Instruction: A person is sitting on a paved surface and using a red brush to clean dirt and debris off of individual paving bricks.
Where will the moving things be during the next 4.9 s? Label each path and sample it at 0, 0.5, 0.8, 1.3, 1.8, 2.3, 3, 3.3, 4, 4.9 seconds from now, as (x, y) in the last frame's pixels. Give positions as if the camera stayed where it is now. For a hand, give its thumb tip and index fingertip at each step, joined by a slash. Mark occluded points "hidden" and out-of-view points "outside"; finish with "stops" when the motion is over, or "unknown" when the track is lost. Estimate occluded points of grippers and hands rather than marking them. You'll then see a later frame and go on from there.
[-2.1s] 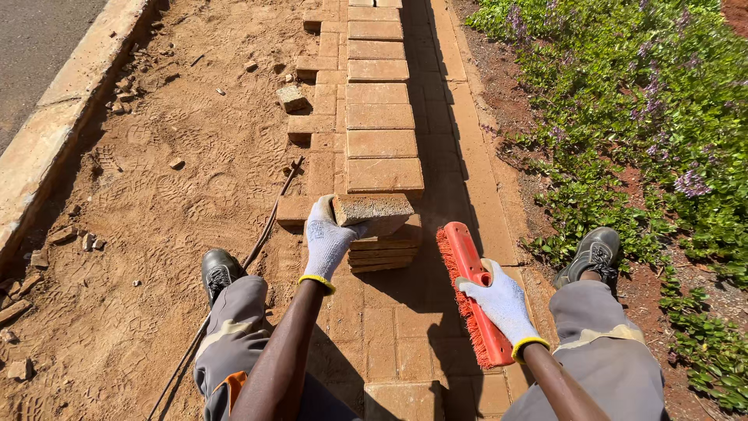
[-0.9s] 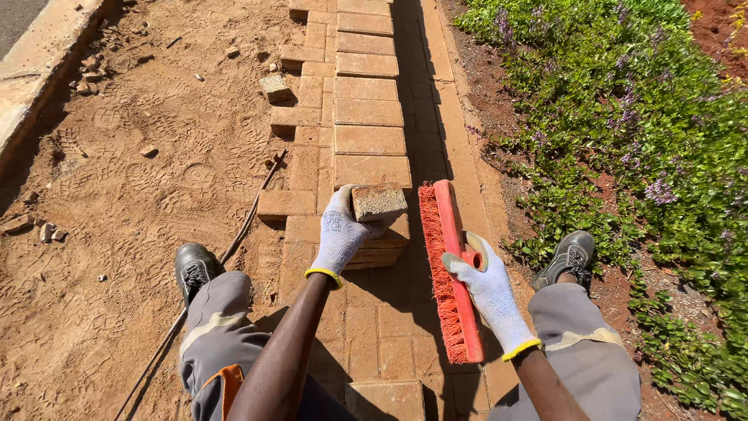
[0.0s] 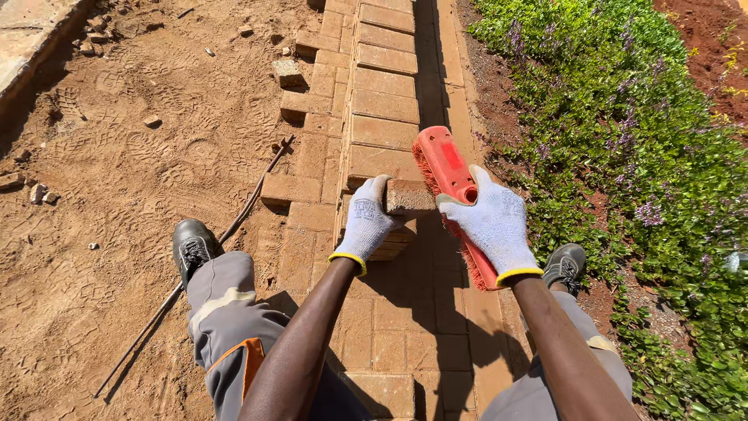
red scrub brush: (457, 207) (475, 207) (472, 206) (498, 288) (508, 295) (498, 295) (504, 288) (498, 287) (500, 274) (504, 276)
tan paving brick: (409, 199) (404, 198) (404, 194) (380, 193) (385, 212) (385, 205) (384, 204) (383, 207) (383, 161) (383, 161)
tan paving brick: (379, 396) (379, 396) (379, 396) (379, 396) (379, 396) (379, 396) (379, 396) (379, 396) (397, 381) (457, 375)
left hand: (404, 221)/(392, 177) (404, 214)/(387, 177) (402, 214)/(386, 176) (382, 212)/(361, 173) (392, 241)/(410, 211) (394, 233)/(409, 197) (371, 201)/(337, 196) (373, 213)/(335, 195) (378, 341)/(352, 366) (456, 382)/(426, 362)
right hand: (438, 203)/(469, 170) (446, 204)/(484, 175) (444, 204)/(482, 176) (488, 270)/(497, 256) (502, 277)/(509, 261) (496, 274)/(504, 261) (504, 268)/(505, 259) (498, 270)/(498, 261) (502, 262)/(511, 250) (509, 258)/(514, 250)

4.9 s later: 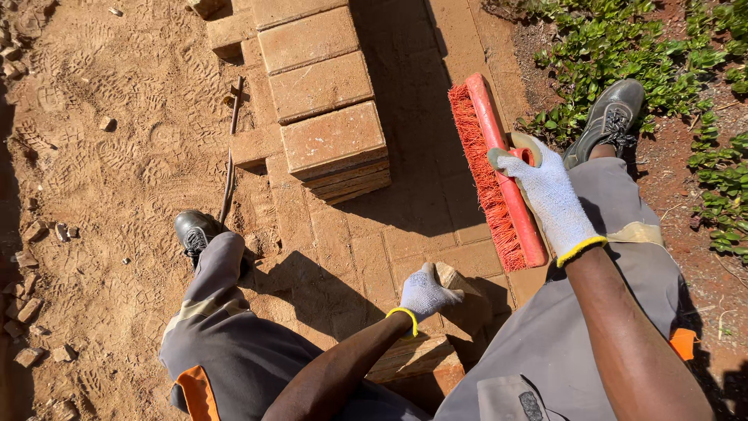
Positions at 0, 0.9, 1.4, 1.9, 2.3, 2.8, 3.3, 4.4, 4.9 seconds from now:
red scrub brush: (498, 173) (434, 187) (391, 204) (377, 158) (381, 149) (381, 133) (438, 193) (383, 65) (383, 97)
tan paving brick: (460, 297) (250, 152) (235, 163) (242, 168) (244, 168) (245, 172) (243, 144) (264, 112) (244, 110)
left hand: (467, 299)/(437, 282) (292, 169)/(252, 122) (291, 176)/(247, 116) (294, 181)/(248, 120) (300, 177)/(252, 125) (301, 178)/(252, 126) (327, 143)/(282, 82) (331, 123)/(291, 69) (328, 111)/(277, 67)
right hand: (498, 149)/(509, 133) (440, 169)/(436, 168) (389, 189)/(393, 162) (348, 157)/(371, 94) (348, 150)/(373, 85) (347, 133)/(379, 66) (404, 187)/(437, 131) (331, 85)/outside (342, 110)/(374, 12)

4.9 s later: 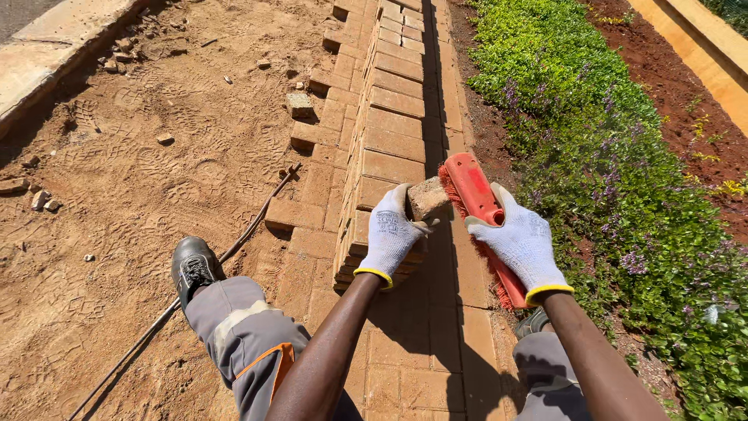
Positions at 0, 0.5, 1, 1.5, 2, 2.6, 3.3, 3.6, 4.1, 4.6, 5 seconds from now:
red scrub brush: (485, 229) (476, 280) (490, 292) (475, 294) (428, 299) (457, 257) (428, 262) (421, 272) (467, 320) (469, 321) (471, 310)
tan paving brick: (428, 200) (437, 212) (439, 218) (399, 222) (381, 222) (395, 225) (393, 228) (387, 232) (384, 224) (391, 223) (437, 223)
left hand: (431, 222)/(412, 185) (433, 243)/(445, 178) (429, 230)/(440, 192) (378, 239)/(360, 203) (369, 252)/(360, 202) (375, 253)/(364, 203) (377, 257)/(369, 207) (372, 254)/(367, 207) (362, 242)/(338, 202) (410, 244)/(408, 203) (430, 246)/(420, 196)
right hand: (464, 225)/(493, 188) (470, 248)/(474, 233) (503, 270)/(491, 262) (479, 271)/(448, 283) (443, 285)/(431, 282) (441, 247)/(467, 219) (415, 260)/(442, 221) (405, 272)/(429, 229) (452, 305)/(468, 278) (456, 304)/(470, 282) (473, 288)/(477, 274)

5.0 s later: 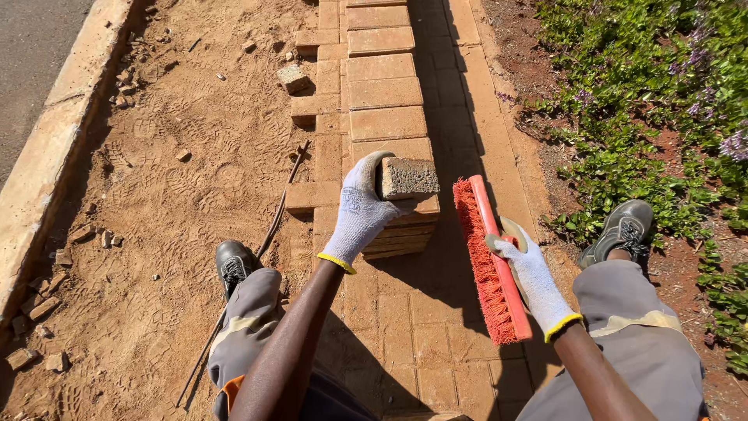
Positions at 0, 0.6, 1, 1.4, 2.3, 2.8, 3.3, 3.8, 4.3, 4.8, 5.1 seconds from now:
red scrub brush: (492, 260) (458, 224) (525, 263) (554, 251) (545, 249) (551, 232) (553, 230) (562, 226) (549, 230) (567, 235) (500, 263)
tan paving brick: (409, 182) (395, 190) (413, 199) (413, 290) (397, 259) (404, 265) stops
tan paving brick: (428, 420) (428, 420) (428, 420) (428, 420) (428, 420) (432, 417) (424, 417) (440, 340) (411, 331) (427, 277) (398, 251)
left hand: (417, 207)/(393, 153) (418, 211)/(393, 155) (410, 226)/(398, 176) (419, 314)/(413, 287) (391, 278)/(397, 257) outside (442, 414)/(418, 419) (441, 363)/(418, 334) (422, 358)/(420, 313) (428, 301)/(418, 267) (386, 278)/(378, 243)
right hand: (488, 236)/(495, 217) (429, 231)/(463, 166) (505, 243)/(530, 214) (542, 230)/(562, 208) (546, 235)/(556, 215) (557, 226)/(566, 210) (559, 221)/(565, 207) (567, 215)/(582, 202) (553, 210)/(565, 200) (592, 224)/(557, 222) (501, 254)/(477, 260)

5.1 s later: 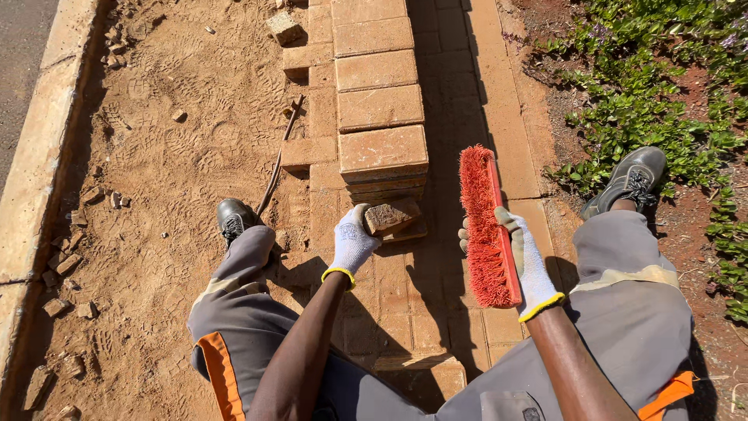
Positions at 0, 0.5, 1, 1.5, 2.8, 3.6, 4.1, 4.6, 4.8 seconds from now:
red scrub brush: (490, 227) (448, 272) (417, 274) (424, 274) (447, 266) (442, 268) (444, 272) (437, 261) (453, 277)
tan paving brick: (393, 216) (401, 224) (387, 221) (391, 228) (401, 227) (400, 225) (403, 232) (403, 225) (408, 225)
left hand: (381, 243)/(372, 210) (373, 245)/(373, 215) (373, 237)/(376, 213) (372, 235)/(378, 212) (373, 242)/(385, 213) (376, 240)/(380, 210) (381, 243)/(385, 210) (387, 238)/(390, 205) (391, 237)/(394, 203)
right hand: (492, 218)/(466, 224) (446, 251)/(426, 267) (425, 254)/(406, 263) (428, 256)/(413, 264) (429, 254)/(458, 242) (423, 258)/(453, 243) (425, 255)/(457, 241) (426, 251)/(458, 238) (436, 251)/(466, 246)

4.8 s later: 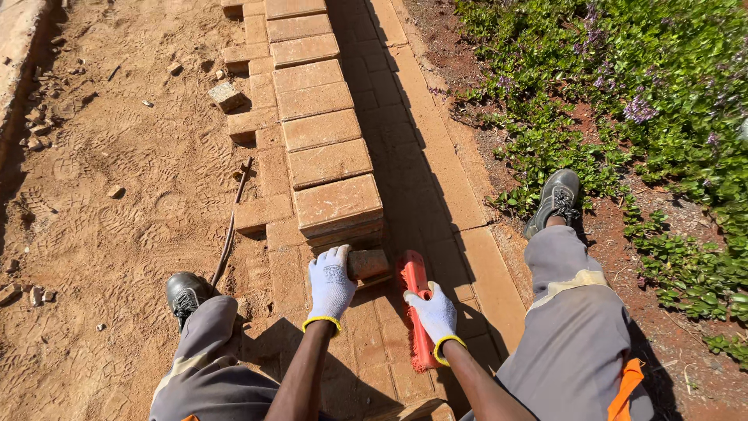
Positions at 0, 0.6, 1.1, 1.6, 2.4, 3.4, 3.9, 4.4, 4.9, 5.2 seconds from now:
red scrub brush: (418, 310) (404, 288) (408, 279) (407, 285) (420, 287) (416, 324) (388, 306) (411, 293) (391, 306) (399, 301)
tan paving brick: (367, 265) (359, 268) (353, 270) (348, 270) (358, 279) (350, 282) (341, 279) (360, 266) (357, 261) (349, 264)
left hand: (352, 279)/(351, 246) (361, 292)/(345, 257) (370, 287)/(357, 258) (374, 285)/(355, 255) (368, 297)/(366, 254) (349, 283)/(329, 267) (344, 307)/(335, 269) (358, 287)/(343, 253) (351, 285)/(336, 251) (350, 287)/(337, 253)
right hand: (398, 287)/(425, 277) (398, 274)/(425, 261) (384, 283)/(410, 239) (381, 286)/(406, 244) (395, 276)/(423, 242) (398, 304)/(418, 296) (375, 304)/(395, 263) (405, 275)/(418, 263) (397, 275)/(391, 286) (399, 274)/(392, 293)

